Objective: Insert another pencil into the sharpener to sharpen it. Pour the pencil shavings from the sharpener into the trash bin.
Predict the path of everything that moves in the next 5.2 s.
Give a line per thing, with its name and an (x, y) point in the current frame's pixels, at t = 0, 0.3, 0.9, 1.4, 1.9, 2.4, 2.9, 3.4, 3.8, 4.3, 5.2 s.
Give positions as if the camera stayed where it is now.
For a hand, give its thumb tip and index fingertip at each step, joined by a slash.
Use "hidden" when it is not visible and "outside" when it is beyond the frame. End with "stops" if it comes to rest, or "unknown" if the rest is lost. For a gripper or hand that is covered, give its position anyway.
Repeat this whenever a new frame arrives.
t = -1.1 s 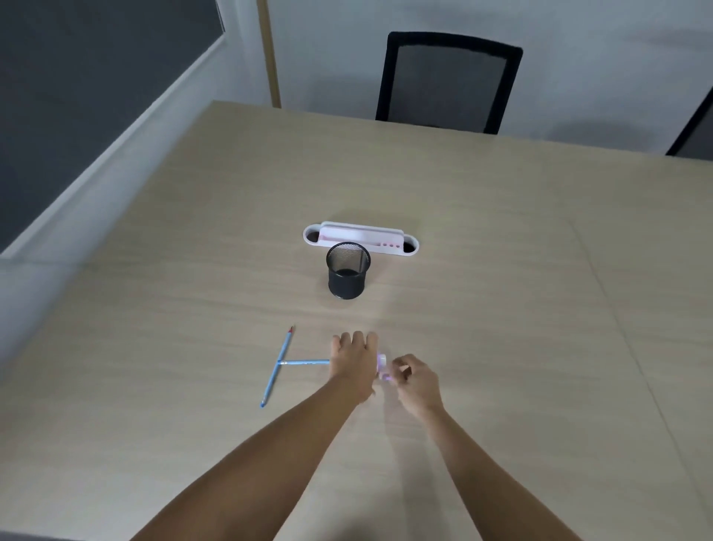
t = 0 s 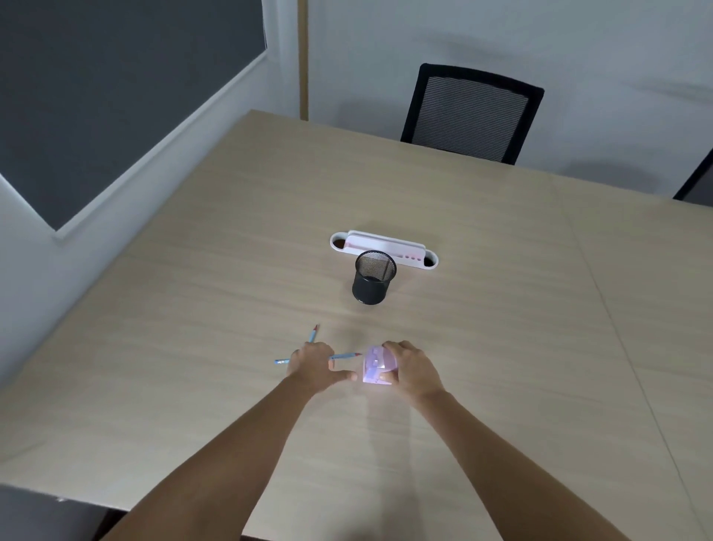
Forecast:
blue pencil: (317, 358) (295, 349) (280, 355) stops
pink translucent shavings drawer: hidden hidden hidden (367, 369) (321, 371) (96, 487) outside outside outside outside (242, 384)
left hand: (357, 373)/(329, 369) (290, 349)/(295, 345) (301, 342)/(299, 341) (372, 384)/(369, 360) (318, 390)/(314, 362) (115, 506)/(82, 494) outside outside outside outside (244, 407)/(229, 381)
right hand: (389, 373)/(385, 352) (387, 371)/(384, 351) (386, 371)/(383, 347) (386, 372)/(385, 348) (390, 373)/(389, 347) (195, 426)/(185, 388) (119, 526)/(110, 469) (124, 522)/(106, 468) (130, 521)/(105, 468) (129, 524)/(101, 470) (386, 331)/(383, 344)

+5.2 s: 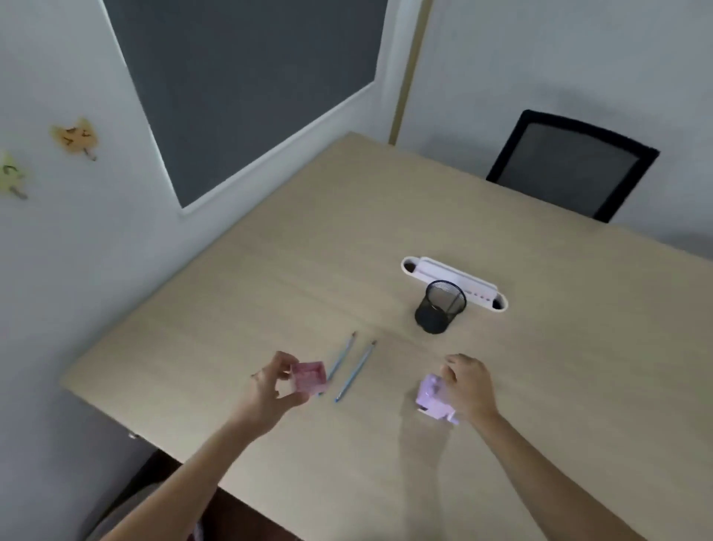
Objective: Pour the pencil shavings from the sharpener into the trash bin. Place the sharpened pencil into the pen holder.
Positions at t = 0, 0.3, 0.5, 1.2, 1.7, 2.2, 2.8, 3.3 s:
blue pencil: (338, 363) (338, 363) (338, 363) (338, 363) (338, 363) (337, 362) (417, 264) (441, 296)
blue pencil: (355, 371) (355, 371) (355, 371) (355, 371) (355, 371) (357, 373) (465, 282) (451, 299)
pink translucent shavings drawer: (309, 377) (395, 390) (409, 389) (423, 394) hidden hidden hidden hidden
left hand: (306, 399)/(298, 371) (390, 408)/(388, 381) (402, 406)/(406, 382) (427, 414)/(418, 381) (377, 382)/(376, 356) (336, 357)/(332, 350) (416, 261)/(415, 264) (447, 291)/(441, 289)
right hand: (451, 364)/(444, 377) (451, 388)/(444, 385) (450, 390)/(442, 385) (451, 389)/(443, 385) (459, 370)/(451, 365) (367, 357)/(379, 366) (471, 281)/(466, 290) (455, 295)/(453, 302)

